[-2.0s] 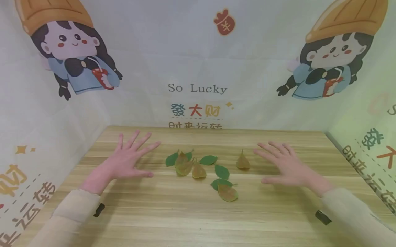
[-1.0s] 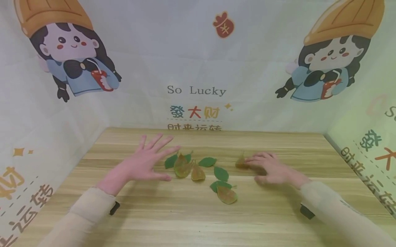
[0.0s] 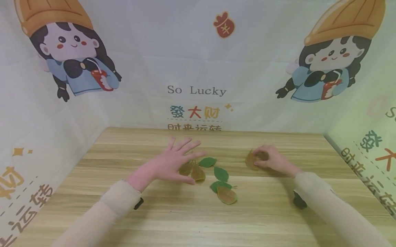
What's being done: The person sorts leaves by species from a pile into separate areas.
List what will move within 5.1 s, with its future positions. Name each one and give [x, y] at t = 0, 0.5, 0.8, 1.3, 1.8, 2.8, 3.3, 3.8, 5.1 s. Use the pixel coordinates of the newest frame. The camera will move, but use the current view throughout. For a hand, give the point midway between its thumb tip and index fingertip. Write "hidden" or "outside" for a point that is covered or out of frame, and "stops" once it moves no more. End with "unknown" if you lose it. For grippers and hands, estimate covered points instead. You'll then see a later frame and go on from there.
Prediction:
yellow-brown leaf: [252, 160] [256, 153] [258, 150] [262, 148] stops
yellow-brown leaf: [226, 196] [226, 196] [226, 196] [226, 196] [226, 196] [226, 190] [236, 159] [243, 147] [238, 147]
left hand: [196, 164] [206, 170] [212, 172] [219, 176] [222, 180] [224, 177] [234, 151] [235, 143] [229, 146]
right hand: [245, 157] [250, 151] [252, 149] [255, 147] stops

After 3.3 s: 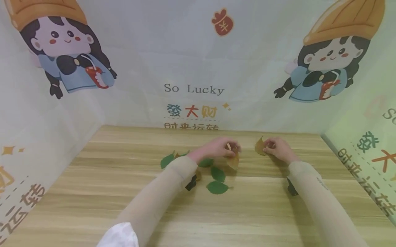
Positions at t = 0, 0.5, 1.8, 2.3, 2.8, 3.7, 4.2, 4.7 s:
yellow-brown leaf: [233, 159] [240, 147] [235, 146] stops
left hand: [231, 151] [233, 142] [227, 146] [227, 145] [227, 146] [226, 143] [216, 130] [199, 143]
right hand: [254, 146] [254, 146] [254, 145] [255, 142] [241, 143] [234, 150] stops

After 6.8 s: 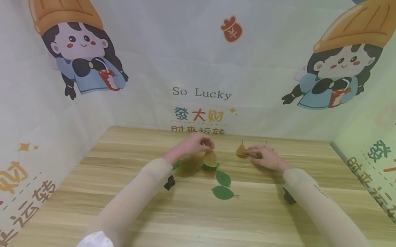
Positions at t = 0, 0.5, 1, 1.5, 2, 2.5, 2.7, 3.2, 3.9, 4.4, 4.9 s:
yellow-brown leaf: [210, 158] [218, 142] [222, 138] [220, 147] stops
left hand: [207, 148] [216, 134] [216, 136] [212, 144] [211, 147] [212, 147] [212, 147] [211, 147] [208, 141] [197, 157] [190, 165]
right hand: [239, 154] [239, 154] [239, 154] [239, 154] [239, 154] [234, 147] [225, 148] [218, 151] stops

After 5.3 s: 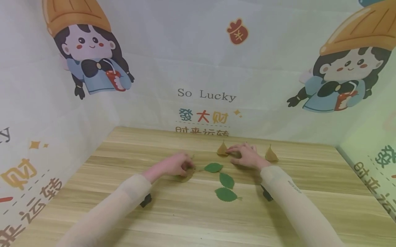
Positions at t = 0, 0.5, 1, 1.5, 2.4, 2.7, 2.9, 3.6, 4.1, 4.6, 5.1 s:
yellow-brown leaf with green edge: [187, 172] [173, 176] [171, 176] [175, 175] [198, 143] [201, 141] [202, 142] [202, 147] stops
left hand: [187, 168] [177, 168] [175, 168] [175, 164] [194, 139] [196, 138] [197, 139] [196, 144] stops
right hand: [221, 154] [221, 154] [221, 154] [221, 154] [221, 154] [221, 154] [221, 154] [221, 154] [221, 153] [208, 148] [202, 151]

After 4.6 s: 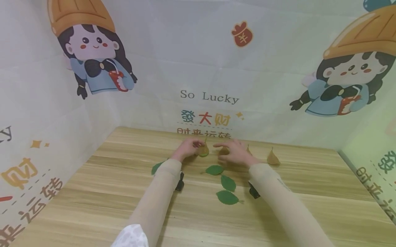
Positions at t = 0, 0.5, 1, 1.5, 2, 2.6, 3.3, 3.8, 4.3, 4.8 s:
yellow-brown leaf: hidden hidden hidden hidden [170, 166] [170, 166] [171, 165] [177, 150] [182, 146] [181, 147]
left hand: [198, 147] [198, 147] [198, 147] [197, 146] [185, 141] [170, 160] [169, 157] [175, 143] [177, 141] [178, 144]
right hand: [210, 150] [203, 152] stops

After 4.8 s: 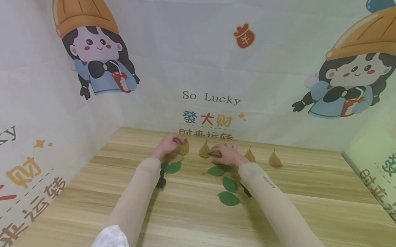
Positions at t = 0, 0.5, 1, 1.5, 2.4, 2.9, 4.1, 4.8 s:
green leaf: [216, 171] [216, 171] [216, 171] [216, 171] [216, 171] [216, 171] [216, 170] [226, 167]
right hand: [204, 154] [204, 154] [204, 154] [204, 155] [208, 153] [205, 165] [207, 166] [218, 157]

